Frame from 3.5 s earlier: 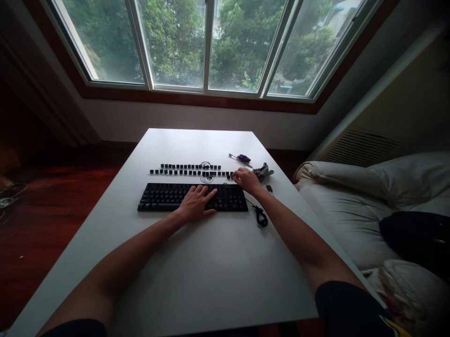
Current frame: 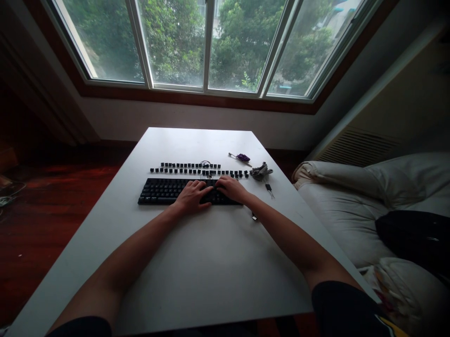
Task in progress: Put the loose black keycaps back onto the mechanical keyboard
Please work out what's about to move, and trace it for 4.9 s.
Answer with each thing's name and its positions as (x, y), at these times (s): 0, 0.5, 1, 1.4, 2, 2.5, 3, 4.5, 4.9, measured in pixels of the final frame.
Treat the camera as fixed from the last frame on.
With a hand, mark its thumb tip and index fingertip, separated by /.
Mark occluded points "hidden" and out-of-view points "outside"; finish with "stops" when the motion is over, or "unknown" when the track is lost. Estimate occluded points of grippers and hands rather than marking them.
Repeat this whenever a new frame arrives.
right hand: (217, 188)/(216, 187) (236, 175)/(237, 175) (236, 176)/(233, 174) (233, 174)/(231, 173) (223, 188)/(222, 188) stops

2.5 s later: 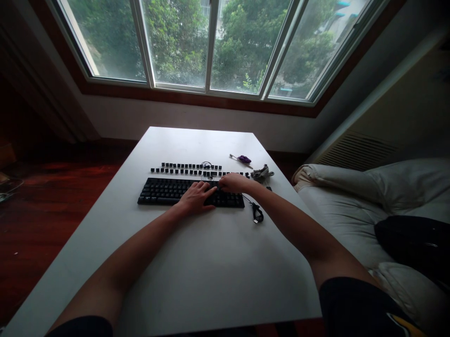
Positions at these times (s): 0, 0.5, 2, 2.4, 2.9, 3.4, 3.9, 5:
left hand: (214, 207)/(218, 188) (214, 207)/(217, 189) (214, 207)/(217, 189) (214, 207)/(217, 189) (218, 208)/(224, 190) (220, 206)/(224, 189) (221, 203)/(225, 188) (225, 204)/(230, 188)
right hand: (224, 189)/(223, 190) (223, 189)/(220, 189) (224, 190)/(222, 188) (223, 191)/(222, 190) (246, 177)/(245, 176) (243, 179)/(241, 177) (234, 190)/(231, 187) (231, 191)/(229, 189)

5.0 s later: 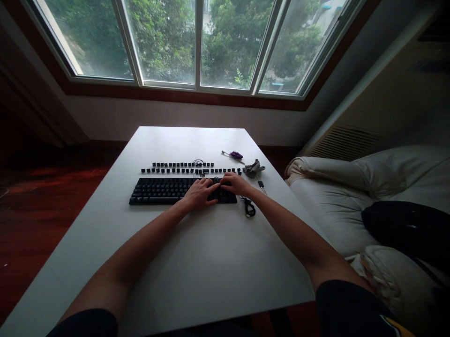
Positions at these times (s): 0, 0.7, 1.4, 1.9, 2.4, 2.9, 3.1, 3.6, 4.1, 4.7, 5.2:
right hand: (222, 187)/(221, 185) (226, 183)/(223, 184) (239, 175)/(237, 174) (236, 174)/(235, 172) (228, 187)/(225, 185) (226, 187)/(224, 187) (226, 187)/(225, 185) (218, 176)/(224, 183) (215, 178)/(219, 183) (241, 175)/(240, 172) (233, 179)/(230, 178)

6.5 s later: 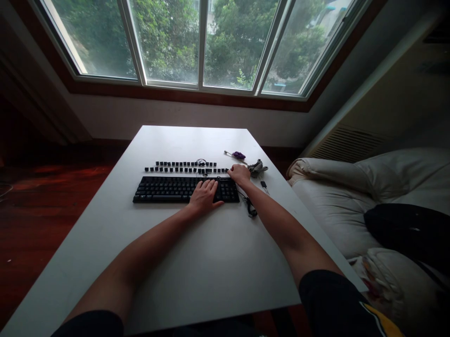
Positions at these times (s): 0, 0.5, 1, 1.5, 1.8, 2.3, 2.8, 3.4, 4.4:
black keycap: (230, 173) (234, 181) (231, 184) (229, 186) (228, 186) hidden hidden hidden hidden
right hand: (230, 171)/(231, 172) (235, 183)/(234, 182) (232, 184)/(233, 185) (231, 190)/(229, 188) (233, 190)/(227, 186) (234, 186)/(230, 183) (233, 187)/(230, 185) (231, 183)/(231, 182) (243, 170)/(239, 167)

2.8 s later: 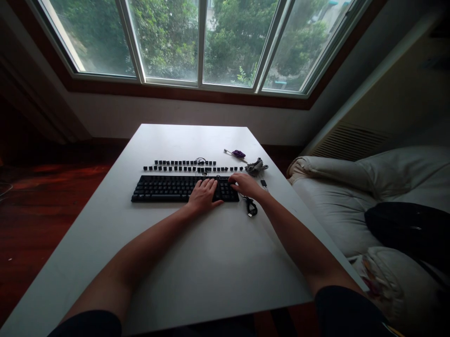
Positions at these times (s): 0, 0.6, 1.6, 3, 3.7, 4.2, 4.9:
black keycap: (241, 168) (241, 168) (241, 169) (233, 177) (234, 176) (231, 177) hidden
right hand: (232, 186)/(230, 183) (230, 182)/(230, 181) (243, 169)/(239, 165) (234, 181)/(233, 181) (233, 176)/(236, 178) (230, 175)/(235, 185) (236, 171)/(236, 165)

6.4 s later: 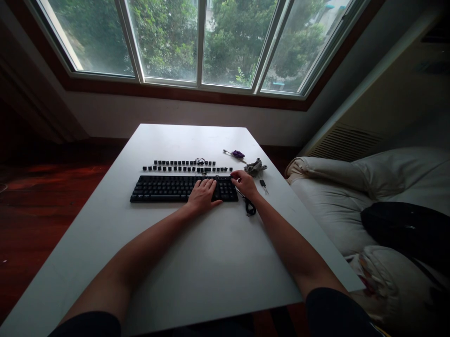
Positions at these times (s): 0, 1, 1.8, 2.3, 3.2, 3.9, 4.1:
right hand: (233, 179)/(231, 176) (230, 180)/(229, 177) (224, 176)/(230, 179) (231, 179)/(230, 178) (231, 181)/(230, 177) (232, 172)/(232, 167) (232, 171)/(231, 168)

